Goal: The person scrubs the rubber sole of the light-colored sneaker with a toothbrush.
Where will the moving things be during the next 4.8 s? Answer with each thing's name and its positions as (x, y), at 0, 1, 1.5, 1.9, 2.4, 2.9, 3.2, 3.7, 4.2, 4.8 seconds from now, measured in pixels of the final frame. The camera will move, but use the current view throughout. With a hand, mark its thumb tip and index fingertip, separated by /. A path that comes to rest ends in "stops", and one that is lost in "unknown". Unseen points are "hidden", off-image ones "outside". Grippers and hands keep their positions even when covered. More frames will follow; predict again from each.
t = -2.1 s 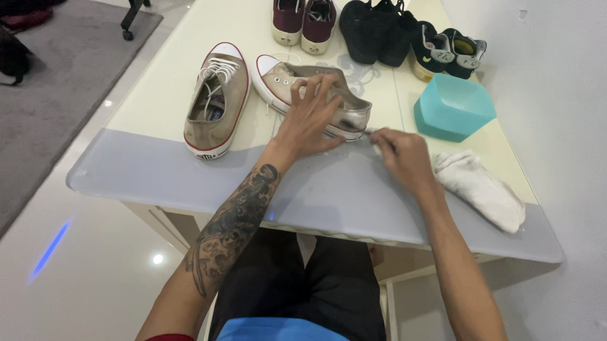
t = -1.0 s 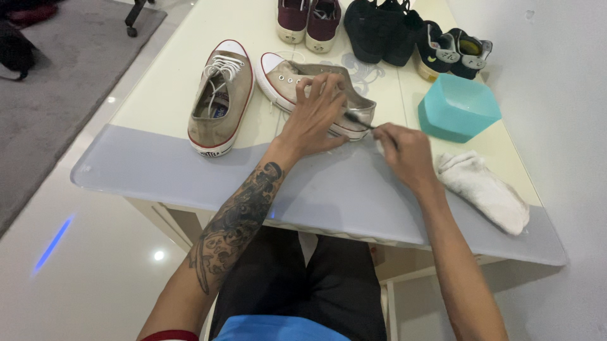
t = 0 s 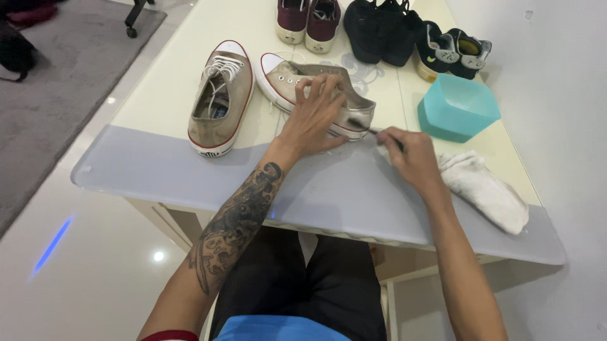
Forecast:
black toothbrush: (377, 134) (383, 134) (385, 133) (387, 131) (381, 133) (398, 130) (385, 139) (382, 142) (382, 139) (382, 136)
left hand: (342, 139)/(337, 109) (342, 139)/(338, 109) (346, 144)/(349, 112) (350, 143)/(355, 113) (346, 146)/(352, 120) stops
right hand: (383, 138)/(377, 143) (390, 138)/(380, 141) (393, 135)/(385, 139) (393, 132)/(387, 137) (381, 132)/(382, 137) (400, 130)/(397, 136) (388, 140)/(385, 144) (385, 143)/(381, 146) (386, 141)/(381, 142) (388, 139)/(383, 142)

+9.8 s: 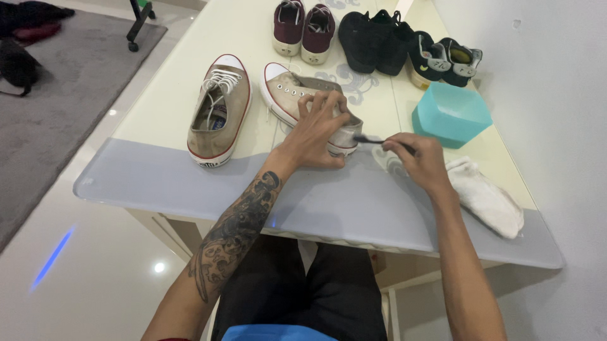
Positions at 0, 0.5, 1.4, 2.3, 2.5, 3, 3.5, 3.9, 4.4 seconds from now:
unlaced beige canvas sneaker: (310, 108) (310, 108) (310, 108) (310, 108) (310, 108) (310, 108) (312, 108) (320, 105) (327, 104)

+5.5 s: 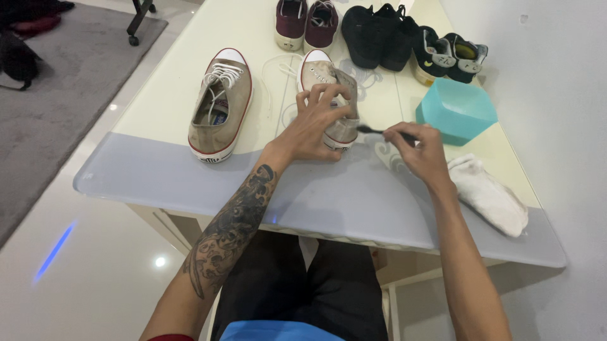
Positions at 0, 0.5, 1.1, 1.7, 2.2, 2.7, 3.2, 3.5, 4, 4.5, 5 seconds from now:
black toothbrush: (386, 133) (378, 137) (371, 144) (389, 140) (419, 123) (469, 108) (470, 112) (480, 102) (478, 111) (379, 140) (373, 139)
right hand: (382, 132)/(381, 137) (381, 138)/(377, 140) (369, 145)/(370, 150) (389, 139)/(388, 145) (418, 127)/(420, 122) (480, 111)/(476, 114) (488, 112)/(466, 113) (496, 107)/(486, 106) (490, 119)/(486, 118) (379, 144)/(377, 137) (372, 143)/(372, 137)

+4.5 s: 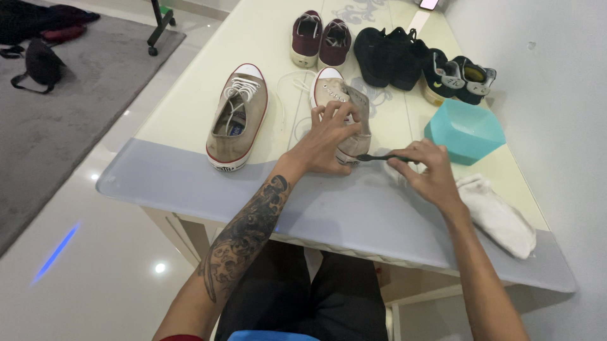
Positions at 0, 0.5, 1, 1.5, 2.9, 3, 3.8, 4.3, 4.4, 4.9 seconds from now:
black toothbrush: (389, 157) (382, 156) (393, 145) (386, 151) (379, 156) (379, 156) (379, 153) (380, 152) (388, 146) (384, 145)
right hand: (388, 161)/(386, 154) (381, 160)/(381, 153) (394, 148)/(396, 143) (387, 154)/(388, 149) (388, 156)/(389, 153) (385, 158)/(386, 156) (385, 156)/(388, 154) (387, 155)/(389, 153) (394, 148)/(398, 145) (390, 147)/(396, 147)

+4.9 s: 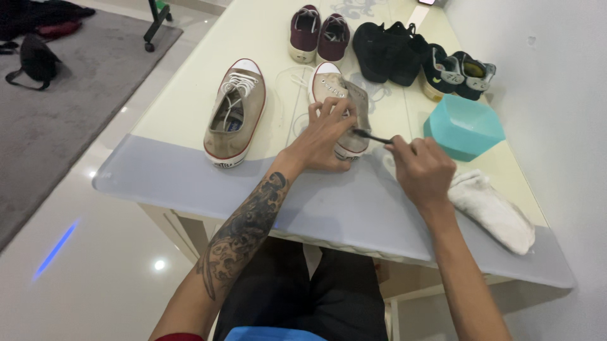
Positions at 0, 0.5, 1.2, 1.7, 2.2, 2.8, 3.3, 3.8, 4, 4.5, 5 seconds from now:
black toothbrush: (383, 140) (382, 142) (372, 153) (371, 153) (371, 150) (380, 144) (379, 144) (375, 142) (371, 150) (375, 150) (401, 138)
left hand: (343, 164)/(351, 131) (344, 163)/(351, 131) (344, 163)/(351, 132) (344, 162)/(350, 130) (343, 161)/(350, 129) (344, 163)/(351, 129) (345, 162)/(351, 128) (346, 162)/(351, 129) (344, 163)/(351, 130) (345, 161)/(351, 128) (348, 149)/(355, 110)
right hand: (389, 142)/(395, 143) (389, 144)/(395, 145) (379, 151)/(382, 151) (377, 153)/(380, 151) (379, 151)/(382, 150) (387, 144)/(389, 142) (386, 143)/(388, 143) (386, 143)/(383, 141) (380, 151)/(377, 147) (385, 152)/(384, 148) (379, 158)/(399, 149)

